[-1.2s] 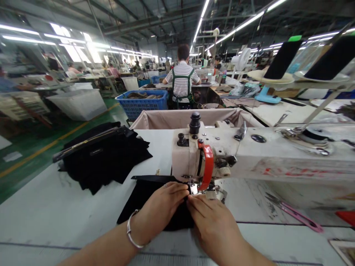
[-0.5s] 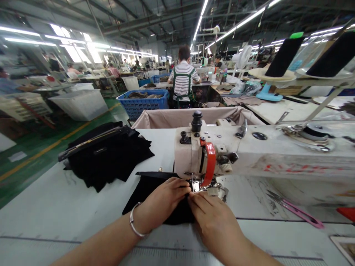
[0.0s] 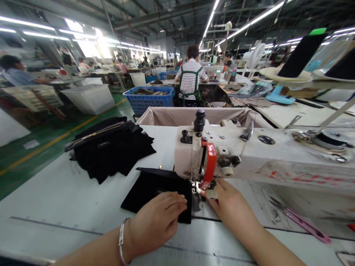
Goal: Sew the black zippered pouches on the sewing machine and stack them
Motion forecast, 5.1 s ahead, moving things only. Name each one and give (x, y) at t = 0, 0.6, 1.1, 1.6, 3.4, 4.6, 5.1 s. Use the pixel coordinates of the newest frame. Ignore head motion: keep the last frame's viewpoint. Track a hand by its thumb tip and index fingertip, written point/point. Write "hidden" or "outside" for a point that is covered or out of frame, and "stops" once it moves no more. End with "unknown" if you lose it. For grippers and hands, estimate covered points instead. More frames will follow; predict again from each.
black zippered pouch: (159, 191) (158, 191) (161, 177) (163, 177) (163, 177) (163, 174) (164, 174)
left hand: (178, 214)/(190, 209) (188, 217)/(196, 212) (188, 200)/(195, 197) (186, 202)/(190, 202) (190, 198)/(187, 199) (190, 196)/(191, 196) (189, 193)/(188, 197)
right hand: (209, 195)/(206, 191) (200, 233)/(186, 232) (198, 218)/(185, 208) (205, 218)/(192, 208) (197, 210)/(189, 204) (202, 211)/(190, 200) (204, 209)/(193, 201)

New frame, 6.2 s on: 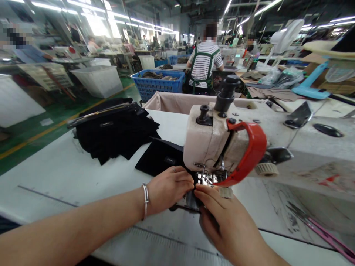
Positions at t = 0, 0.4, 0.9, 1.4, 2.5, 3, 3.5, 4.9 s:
black zippered pouch: (168, 162) (168, 156) (167, 152) (166, 152) (168, 215) (170, 201) (168, 209) (168, 210)
left hand: (194, 188)/(195, 190) (194, 181)/(193, 184) unknown
right hand: (208, 209)/(194, 194) (205, 208)/(194, 186) (204, 206)/(193, 187) (202, 206)/(194, 188) (205, 209)/(194, 193) (199, 238)/(190, 235) outside outside

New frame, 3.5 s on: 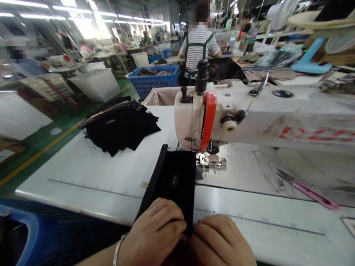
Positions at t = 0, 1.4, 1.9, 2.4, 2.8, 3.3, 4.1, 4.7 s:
black zippered pouch: (172, 185) (172, 185) (172, 180) (174, 162) (176, 150) (177, 139) (167, 146) (166, 175)
left hand: (181, 227)/(191, 230) (180, 233)/(188, 230) (181, 224)/(186, 228) (188, 198)/(194, 198) (188, 184)/(194, 182) (192, 164)/(195, 164) (191, 168)/(188, 166) (196, 202)/(199, 185)

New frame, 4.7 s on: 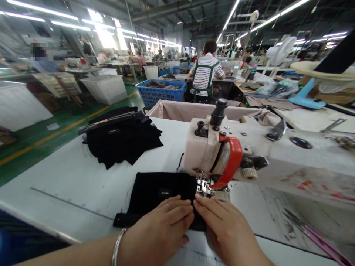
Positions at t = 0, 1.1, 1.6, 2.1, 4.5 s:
black zippered pouch: (164, 198) (169, 164) (165, 168) (165, 169) outside
left hand: (194, 239)/(199, 217) (187, 191)/(192, 190) (192, 193)/(194, 193) (195, 194)/(195, 198) outside
right hand: (213, 215)/(194, 204) (215, 193)/(214, 195) (205, 203)/(201, 196) (205, 202)/(197, 195) unknown

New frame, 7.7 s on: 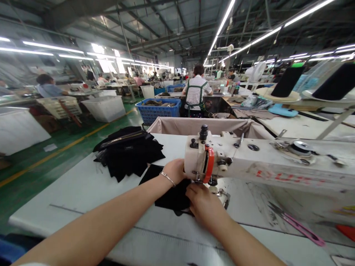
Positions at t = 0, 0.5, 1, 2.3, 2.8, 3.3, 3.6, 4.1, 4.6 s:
black zippered pouch: (169, 191) (168, 194) (168, 191) (169, 192) (172, 183) (172, 183) (173, 179) (173, 168) (169, 172)
right hand: (193, 200)/(187, 200) (200, 215)/(191, 207) (199, 214)/(190, 206) (203, 225)/(194, 225) (204, 222)/(192, 216) (208, 219)/(194, 210) (206, 214)/(194, 204) (204, 211)/(196, 198) (204, 211)/(196, 199)

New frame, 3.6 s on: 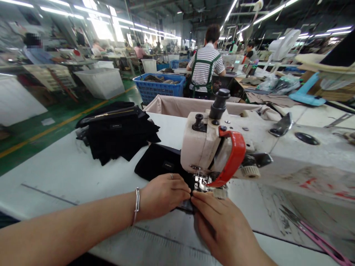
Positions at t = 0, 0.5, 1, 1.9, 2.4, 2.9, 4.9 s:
black zippered pouch: (166, 167) (168, 155) (163, 159) (156, 207) (151, 209) (162, 215) (164, 212)
left hand: (188, 197)/(192, 198) (189, 178)/(189, 183) (190, 181)/(189, 185) (140, 248)/(177, 221) (149, 202)/(157, 203) outside outside
right hand: (203, 212)/(189, 200) (201, 207)/(192, 191) (200, 206)/(192, 191) (200, 224)/(190, 213) (178, 211)/(185, 202) unknown

